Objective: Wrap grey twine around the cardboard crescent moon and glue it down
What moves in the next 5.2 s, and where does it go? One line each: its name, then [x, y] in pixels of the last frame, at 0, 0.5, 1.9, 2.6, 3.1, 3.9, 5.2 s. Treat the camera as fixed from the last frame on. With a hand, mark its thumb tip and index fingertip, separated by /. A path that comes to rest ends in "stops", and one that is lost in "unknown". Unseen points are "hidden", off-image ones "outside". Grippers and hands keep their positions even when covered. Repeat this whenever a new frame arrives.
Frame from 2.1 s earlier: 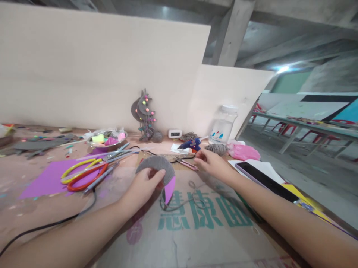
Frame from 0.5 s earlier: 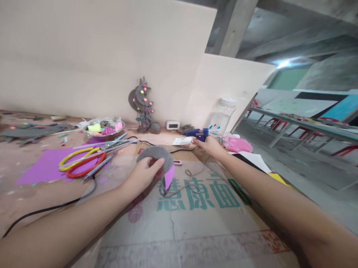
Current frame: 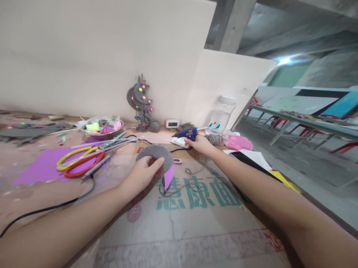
blue hot glue gun: [187, 134] [192, 126] [192, 176] [193, 175] [195, 172] [196, 167] [184, 129]
right hand: [185, 140]/[188, 143] [186, 131]/[185, 136] [186, 183]/[196, 183] [187, 182]/[196, 181] [188, 178]/[191, 178] [191, 173]/[192, 174] [183, 134]/[185, 135]

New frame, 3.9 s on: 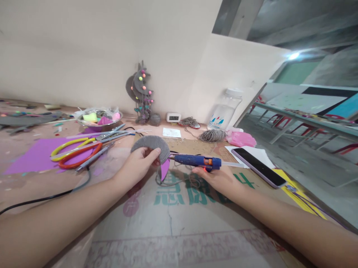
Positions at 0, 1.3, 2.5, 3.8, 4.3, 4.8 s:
twine-wrapped purple crescent moon: [159, 145] [160, 144] [161, 146] [164, 148] [167, 151] [167, 151]
blue hot glue gun: [198, 161] [186, 122] [185, 128] stops
strand of grey twine: [163, 182] [163, 182] [169, 168] [176, 161] stops
left hand: [162, 148]/[159, 160] [162, 146]/[159, 159] [163, 148]/[159, 160] [166, 152]/[162, 163] [169, 157]/[164, 170] [169, 157]/[164, 170]
right hand: [192, 167]/[193, 168] [185, 127]/[186, 129] [177, 172]/[168, 166] [180, 162]/[178, 164] [180, 162]/[178, 165] [182, 159]/[179, 161]

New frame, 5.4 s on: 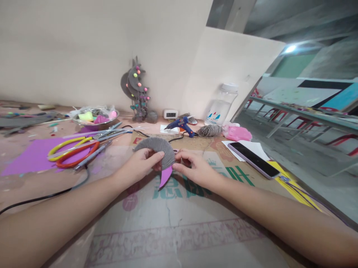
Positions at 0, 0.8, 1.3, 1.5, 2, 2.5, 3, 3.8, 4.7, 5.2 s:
strand of grey twine: [173, 164] [177, 154] [175, 161] [177, 158] hidden hidden hidden hidden hidden hidden
left hand: [165, 152]/[162, 165] [168, 156]/[161, 165] [168, 156]/[159, 167] [167, 153]/[163, 167] [169, 156]/[164, 169] [169, 161]/[163, 170] [167, 156]/[161, 164] [169, 159]/[165, 170] [165, 153]/[164, 162] [166, 153]/[164, 161]
right hand: [173, 165]/[172, 165] [180, 153]/[176, 161] [175, 161]/[172, 162] [177, 157]/[179, 164] [179, 155]/[181, 162] [178, 155]/[183, 163] [179, 154]/[182, 161] stops

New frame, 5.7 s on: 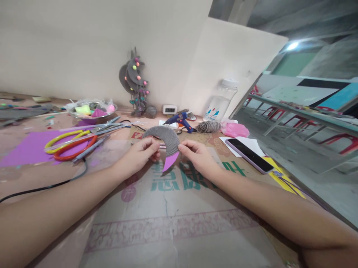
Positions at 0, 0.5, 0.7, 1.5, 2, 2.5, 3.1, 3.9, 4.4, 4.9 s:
twine-wrapped purple crescent moon: [169, 138] [171, 137] [171, 137] [169, 137] [169, 138] [168, 140] [168, 140] [168, 140] [162, 141] [163, 141]
left hand: [162, 143]/[159, 153] [164, 145]/[163, 152] [163, 144]/[163, 146] unknown
right hand: [178, 147]/[179, 152] [179, 145]/[180, 152] [180, 145]/[179, 151] [179, 146]/[179, 152] [178, 147]/[179, 153] [178, 147]/[179, 154] [177, 148]/[179, 154] [177, 148]/[179, 154] [182, 141]/[177, 147] [174, 151]/[169, 147]

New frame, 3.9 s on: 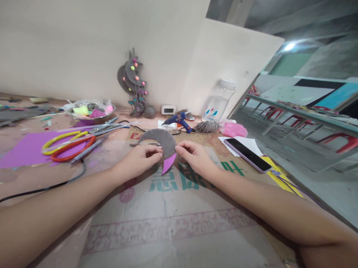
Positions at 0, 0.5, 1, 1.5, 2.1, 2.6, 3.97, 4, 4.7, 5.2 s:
twine-wrapped purple crescent moon: [166, 140] [160, 141] [161, 141] [161, 142] [158, 141] [157, 141] [159, 144] [159, 144] [160, 142] [163, 140]
small pink thread snips: hidden hidden hidden [174, 137] [174, 147] [168, 154] [165, 161] [165, 160] [176, 141] [174, 139]
strand of grey twine: hidden [172, 145] hidden hidden [172, 156] hidden hidden hidden hidden hidden
left hand: [163, 154]/[162, 163] [160, 145]/[157, 152] [161, 144]/[159, 153] [161, 146]/[157, 155] [159, 144]/[155, 156] [158, 146]/[155, 158] [160, 149]/[155, 162] [160, 149]/[155, 162] [162, 146]/[158, 154] [165, 145]/[159, 155]
right hand: [176, 148]/[178, 154] [180, 140]/[175, 147] [173, 151]/[168, 147] [186, 136]/[182, 136] [178, 154]/[168, 144] [175, 157]/[165, 148] [174, 161]/[169, 158] [174, 161]/[169, 159] [183, 137]/[178, 130] [170, 148]/[172, 155]

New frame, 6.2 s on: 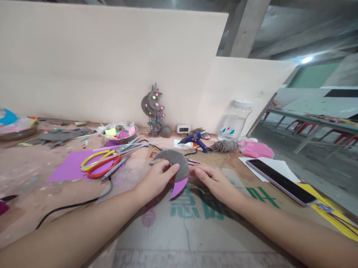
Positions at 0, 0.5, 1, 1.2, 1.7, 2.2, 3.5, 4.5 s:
twine-wrapped purple crescent moon: [179, 161] [182, 160] [177, 159] [177, 159] [174, 156] stops
blue hot glue gun: [194, 139] [194, 139] [194, 139] [194, 139] [194, 139] [194, 139] [207, 139] [210, 166]
strand of grey twine: [191, 170] [189, 176] [189, 174] [189, 175] [187, 168] [193, 153] [192, 181] [192, 181]
left hand: [182, 163]/[174, 176] [182, 165]/[177, 172] [180, 164]/[174, 174] [180, 164]/[174, 174] [176, 159]/[170, 171] [174, 159]/[169, 171] [176, 160]/[171, 171] [176, 161]/[171, 173]
right hand: [194, 171]/[188, 177] [189, 178]/[189, 183] [192, 174]/[196, 184] [192, 174]/[193, 183] [192, 174]/[189, 177] [207, 154]/[204, 155] [201, 146]/[200, 145] [203, 172]/[193, 168]

